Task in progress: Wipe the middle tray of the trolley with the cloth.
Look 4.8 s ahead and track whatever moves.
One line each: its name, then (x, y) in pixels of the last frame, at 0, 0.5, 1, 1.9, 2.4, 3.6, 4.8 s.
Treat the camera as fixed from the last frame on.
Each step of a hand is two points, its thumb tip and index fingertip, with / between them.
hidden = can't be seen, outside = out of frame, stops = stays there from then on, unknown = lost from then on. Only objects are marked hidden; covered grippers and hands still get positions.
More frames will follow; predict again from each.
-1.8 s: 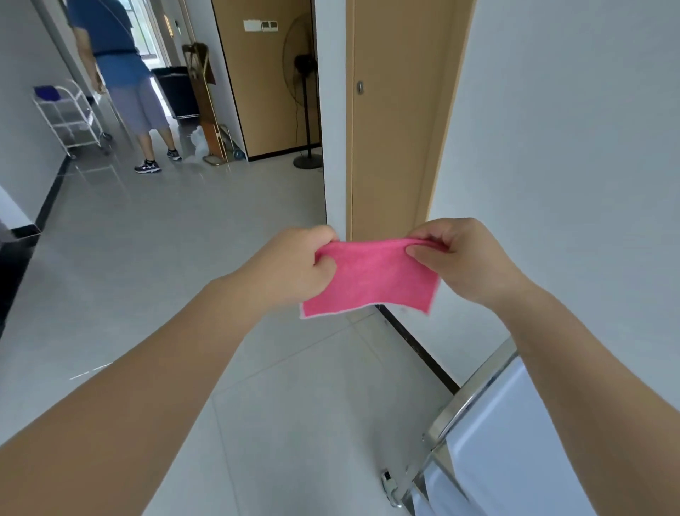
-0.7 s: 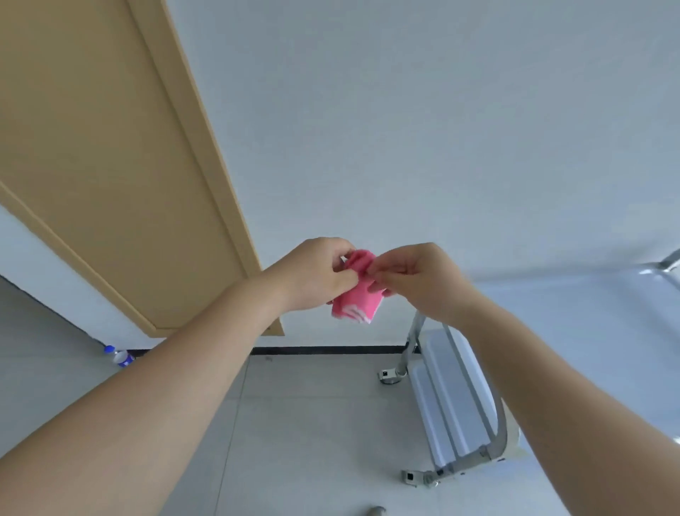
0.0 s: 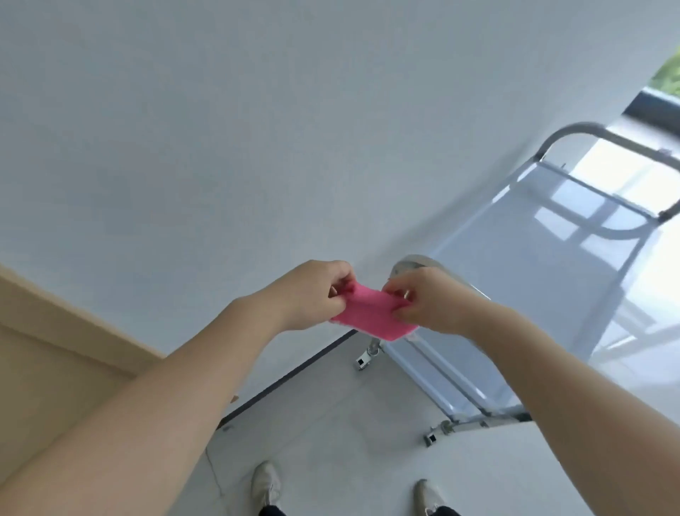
pink cloth: (374, 312) (363, 346) (384, 322) (385, 293) (387, 300) (387, 304) (500, 429)
left hand: (336, 299)/(352, 293) (346, 333)/(352, 334) (370, 314)/(376, 315) (364, 304)/(366, 298) (363, 329)/(366, 333) (367, 337)/(367, 342) (439, 385)/(441, 390)
right hand: (401, 313)/(385, 308) (389, 351)/(375, 343) (406, 327)/(397, 328) (380, 288)/(393, 282) (379, 297)/(386, 296) (381, 299)/(393, 293) (497, 414)/(507, 428)

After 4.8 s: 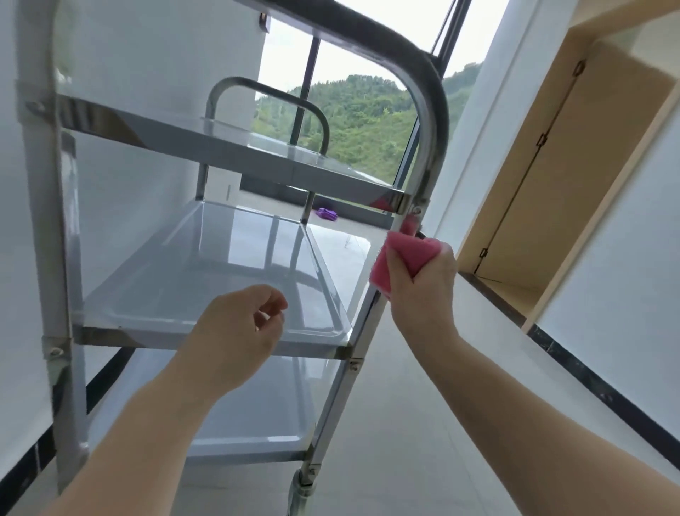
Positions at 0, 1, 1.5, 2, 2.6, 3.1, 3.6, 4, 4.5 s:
pink cloth: (404, 261) (356, 336) (373, 285) (391, 271) (263, 360) (181, 394) (101, 385) (114, 336) (133, 340)
left hand: (279, 310)/(289, 310) (292, 339)/(299, 341) (305, 339)/(313, 341) (306, 318)/(315, 319) (252, 345)/(266, 333) (147, 383)/(162, 363) (34, 423)/(59, 411) (56, 450)/(78, 442) (88, 460)/(108, 443)
right hand: (386, 246)/(411, 242) (344, 339)/(352, 322) (364, 277)/(375, 270) (372, 262)/(402, 248) (246, 367)/(276, 288) (195, 389)/(189, 371) (136, 368)/(96, 380) (155, 357)/(100, 355) (171, 374)/(117, 361)

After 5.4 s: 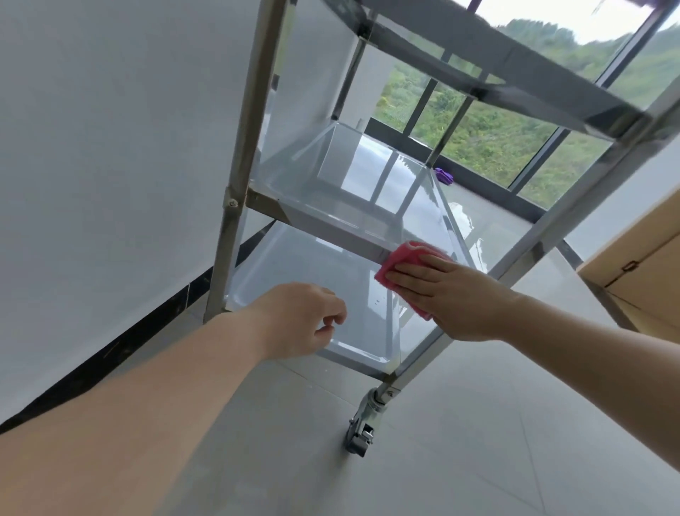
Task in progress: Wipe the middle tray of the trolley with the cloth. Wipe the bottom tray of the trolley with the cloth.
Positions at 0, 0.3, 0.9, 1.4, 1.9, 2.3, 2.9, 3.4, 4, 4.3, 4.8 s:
pink cloth: (410, 275) (445, 286) (402, 258) (276, 204) (363, 249) outside hidden outside outside outside outside
left hand: (338, 324)/(343, 320) (362, 326)/(368, 321) (323, 308)/(331, 303) (212, 272)/(224, 269) (351, 240)/(352, 206) outside unknown
right hand: (430, 303)/(391, 282) (462, 322)/(426, 291) (417, 297)/(385, 275) (284, 242)/(253, 217) (392, 230)/(353, 217) outside unknown

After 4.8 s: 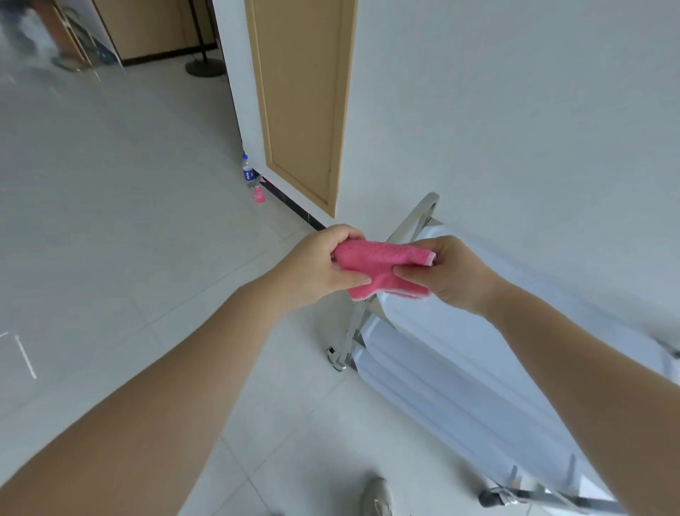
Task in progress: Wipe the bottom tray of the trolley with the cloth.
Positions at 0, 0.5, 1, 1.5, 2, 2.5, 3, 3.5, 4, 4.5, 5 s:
pink cloth: (382, 267) (374, 374) (358, 404) (362, 383) (364, 353) (349, 345) (353, 350) (376, 363) (404, 383) (427, 400) (450, 416)
left hand: (369, 280)/(371, 250) (352, 379)/(353, 366) (345, 407)/(347, 400) (350, 385)/(352, 384) (339, 377)/(346, 372) (336, 380)/(344, 377) (345, 383)/(353, 381) (371, 401)/(371, 401) (376, 414)/(369, 412) (398, 422)/(389, 422) (419, 432)/(408, 432)
right hand: (399, 269)/(388, 269) (384, 372)/(375, 374) (366, 401)/(355, 402) (372, 381)/(355, 380) (378, 365)/(365, 348) (357, 356)/(346, 341) (359, 361)/(348, 344) (386, 375)/(373, 358) (416, 397)/(402, 378) (441, 414)/(426, 396) (464, 431)/(448, 412)

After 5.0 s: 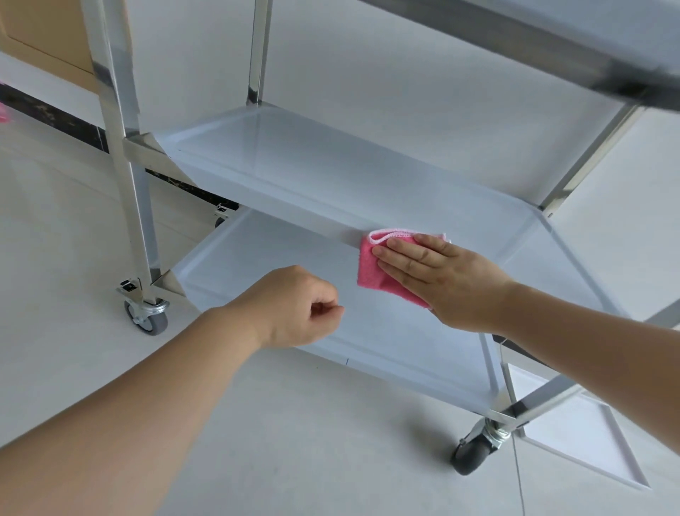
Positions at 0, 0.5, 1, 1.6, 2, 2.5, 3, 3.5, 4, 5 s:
pink cloth: (391, 264) (463, 292) (529, 318) (633, 357) (645, 385) (626, 411) outside outside outside (634, 336)
left hand: (336, 308)/(310, 317) (393, 317)/(367, 322) (447, 351)/(441, 354) (525, 369)/(513, 373) (554, 384)/(553, 379) (585, 400)/(579, 384) outside outside outside (590, 402)/(599, 410)
right hand: (426, 286)/(387, 251) (497, 308)/(457, 279) (565, 341)/(523, 308) outside/(633, 345) outside/(647, 395) outside/(642, 395) outside outside outside (639, 329)/(637, 309)

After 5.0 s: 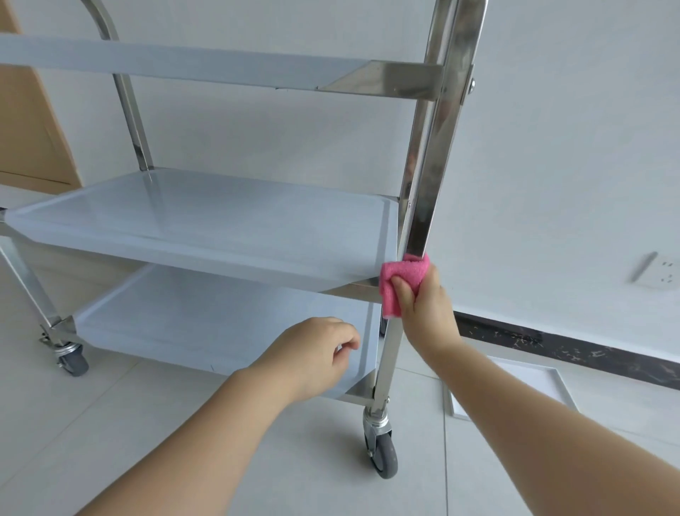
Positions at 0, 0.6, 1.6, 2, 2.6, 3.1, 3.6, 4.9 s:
pink cloth: (403, 283) (424, 201) (606, 249) (576, 212) (494, 192) (445, 154) (416, 120) (403, 205)
left hand: (343, 343)/(357, 349) (359, 337)/(372, 342) (545, 310)/(554, 313) (537, 267)/(546, 268) (487, 225)/(483, 235) (464, 216)/(457, 221) (452, 197)/(446, 201) (426, 249)/(429, 252)
right hand: (396, 275)/(407, 260) (428, 180)/(430, 180) (612, 234)/(601, 222) (580, 199)/(570, 187) (497, 179)/(494, 172) (447, 142)/(447, 145) (419, 105)/(415, 109) (401, 197)/(400, 191)

